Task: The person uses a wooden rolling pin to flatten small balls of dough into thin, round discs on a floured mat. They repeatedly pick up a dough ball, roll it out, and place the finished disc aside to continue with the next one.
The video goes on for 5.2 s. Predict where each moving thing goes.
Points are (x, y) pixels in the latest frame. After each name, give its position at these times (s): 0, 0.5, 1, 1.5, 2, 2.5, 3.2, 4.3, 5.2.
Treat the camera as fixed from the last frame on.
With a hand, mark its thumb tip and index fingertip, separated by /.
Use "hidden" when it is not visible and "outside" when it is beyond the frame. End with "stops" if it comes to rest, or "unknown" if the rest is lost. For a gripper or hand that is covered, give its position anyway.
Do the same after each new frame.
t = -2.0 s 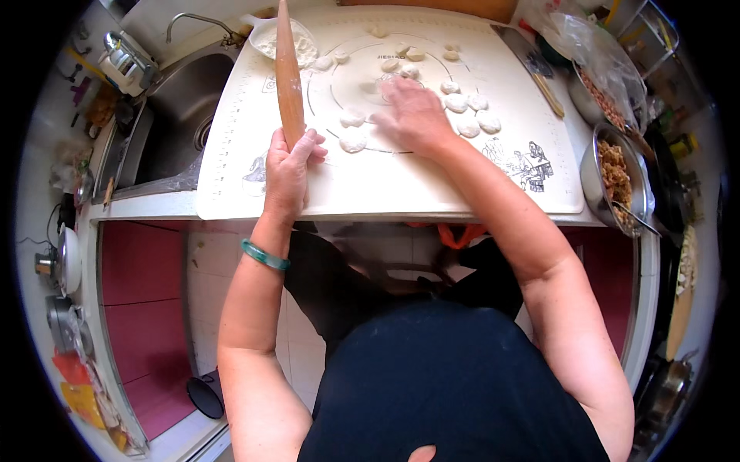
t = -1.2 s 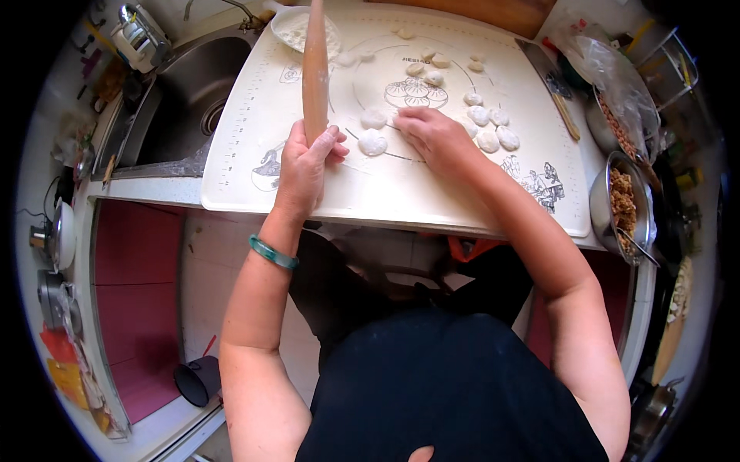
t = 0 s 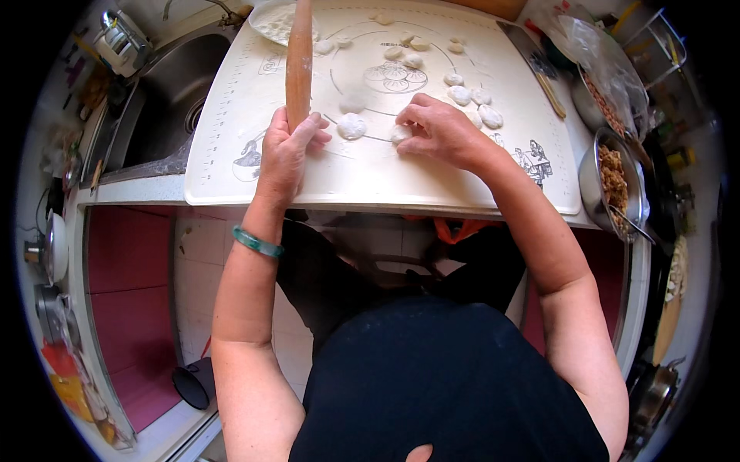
tapered wooden rolling pin: (298, 81) (285, 76) (289, 73) (297, 73) (366, 91) (281, 85) (279, 92) (276, 93) (248, 91)
small floured dough piece: (401, 134) (448, 107) (448, 107) (448, 107) (445, 118) (442, 129) hidden hidden hidden
left hand: (314, 112)/(312, 109) (302, 115)/(302, 109) (306, 120)/(305, 113) (311, 112)/(311, 108) (371, 116)/(380, 116) (300, 112)/(304, 109) (293, 121)/(302, 118) (295, 117)/(299, 111) (272, 124)/(278, 121)
right hand: (403, 142)/(403, 128) (333, 133)/(339, 83) (331, 143)/(334, 93) (448, 80)/(444, 80) (428, 125)/(412, 104) (436, 142)/(424, 107) (376, 134)/(385, 90) (377, 137)/(376, 96) (317, 44)/(316, 37)

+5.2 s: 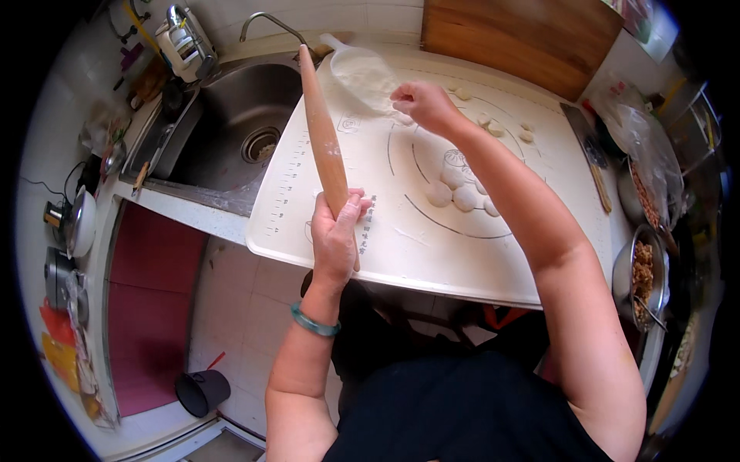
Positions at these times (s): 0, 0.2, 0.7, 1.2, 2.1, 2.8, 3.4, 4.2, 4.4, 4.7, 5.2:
small floured dough piece: (465, 199) (465, 199) (465, 199) (465, 199) (465, 199) (465, 199) (465, 199) (459, 219) hidden hidden hidden
right hand: (394, 109)/(392, 100) (374, 107)/(370, 99) (379, 98)/(379, 97) (414, 101)/(411, 100) (446, 134)/(447, 135) (507, 151)/(499, 150) (468, 201)/(477, 168) (451, 205)/(455, 166) (418, 215)/(419, 172) (478, 212)/(478, 170) (494, 209)/(480, 193)

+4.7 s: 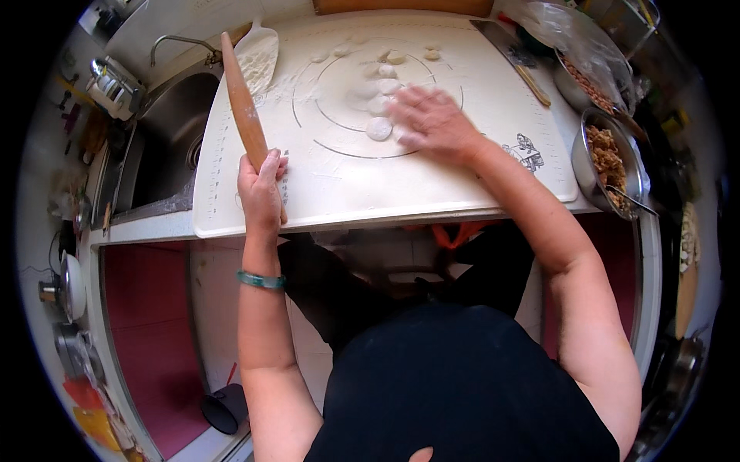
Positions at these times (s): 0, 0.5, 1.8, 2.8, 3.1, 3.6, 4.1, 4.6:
tapered wooden rolling pin: (249, 122) (248, 124) (382, 149) (405, 165) (398, 140) (399, 150) (403, 158) (408, 178)
left hand: (272, 151)/(272, 150) (272, 148)/(272, 148) (345, 187)/(338, 160) (357, 195)/(352, 152) (352, 159)/(337, 121) (355, 171)/(343, 131) (358, 185)/(350, 145) (364, 217)/(357, 172)
right hand: (396, 136)/(387, 99) (413, 130)/(396, 119) (462, 155)/(456, 133) (453, 186)/(459, 134) (441, 152)/(448, 107) (444, 169)/(447, 118) (450, 185)/(451, 133) (455, 210)/(457, 152)

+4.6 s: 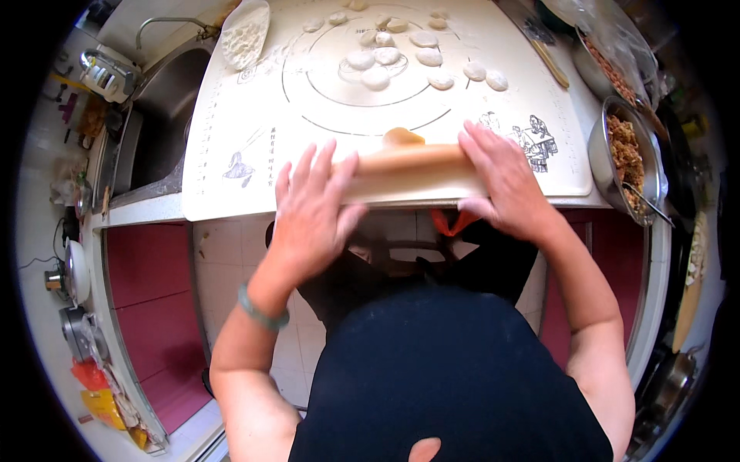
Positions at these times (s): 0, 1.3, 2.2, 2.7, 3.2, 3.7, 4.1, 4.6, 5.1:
tapered wooden rolling pin: (405, 159) (403, 141) (401, 125) (403, 138) (404, 155) (398, 159) (398, 147) (387, 143) (385, 126)
round dough piece: (404, 142) (404, 142) (404, 142) (404, 142) (404, 142) (404, 142) (404, 142) (404, 142) (376, 170)
left hand: (355, 201)/(347, 152) (352, 171)/(343, 124) (350, 156)/(338, 109) (353, 162)/(341, 114) (354, 188)/(345, 135) (349, 186)/(337, 135) (352, 177)/(339, 125) (336, 165)/(326, 120) (323, 151)/(317, 136)
right hand: (456, 196)/(461, 131) (454, 173)/(459, 114) (452, 142)/(460, 93) (452, 167)/(462, 105) (456, 194)/(463, 129) (446, 194)/(450, 128) (447, 187)/(451, 124) (439, 170)/(440, 114) (409, 195)/(396, 156)

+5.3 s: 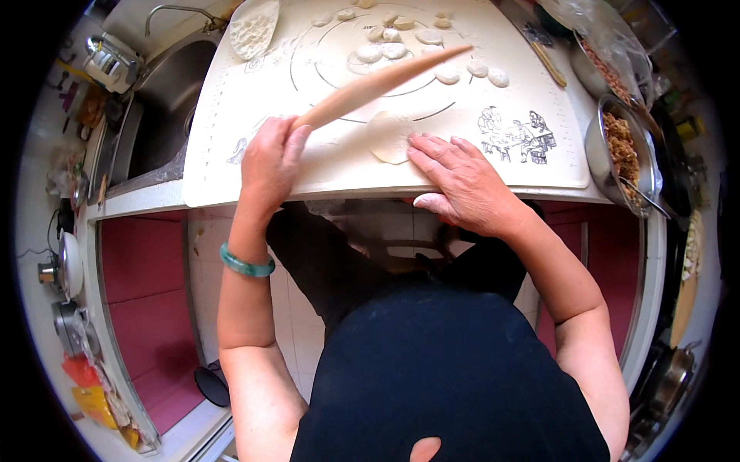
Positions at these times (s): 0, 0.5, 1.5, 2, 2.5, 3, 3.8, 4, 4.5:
tapered wooden rolling pin: (368, 89) (349, 100) (413, 129) (406, 127) (408, 124) (363, 72) (195, 88) (197, 88) (198, 96)
round dough piece: (392, 137) (411, 138) (422, 140) (426, 141) (426, 141) (422, 136) stops
left hand: (305, 130)/(299, 122) (293, 148)/(284, 140) (344, 152)/(338, 137) (349, 157)/(337, 111) (354, 159)/(344, 113) (324, 121)/(318, 119) (244, 120)/(260, 138) stops
right hand: (419, 200)/(412, 149) (395, 186)/(407, 130) (469, 131)/(471, 91) (457, 151)/(462, 95) (463, 148)/(466, 95) (447, 151)/(435, 134) (287, 44)/(289, 42) (291, 55)/(290, 51) (339, 65)/(343, 66)

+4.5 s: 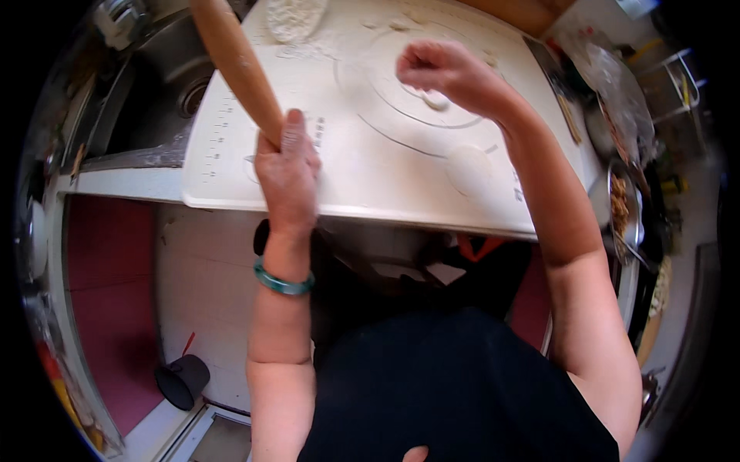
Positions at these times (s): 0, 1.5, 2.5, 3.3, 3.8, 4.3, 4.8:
tapered wooden rolling pin: (239, 67) (279, 44) (465, 153) (464, 134) (459, 130) (458, 138) (459, 145)
left hand: (295, 110)/(299, 133) (319, 108)/(315, 123) (409, 167)/(409, 129) (412, 125)/(398, 84) (406, 119)/(396, 81) (403, 131)/(392, 91) (404, 147)/(400, 107)
right hand: (403, 80)/(406, 82) (464, 215)/(467, 176) (504, 189)/(518, 145) (502, 164)/(511, 121) (498, 159)/(507, 116) (496, 169)/(503, 124) (501, 175)/(506, 129)

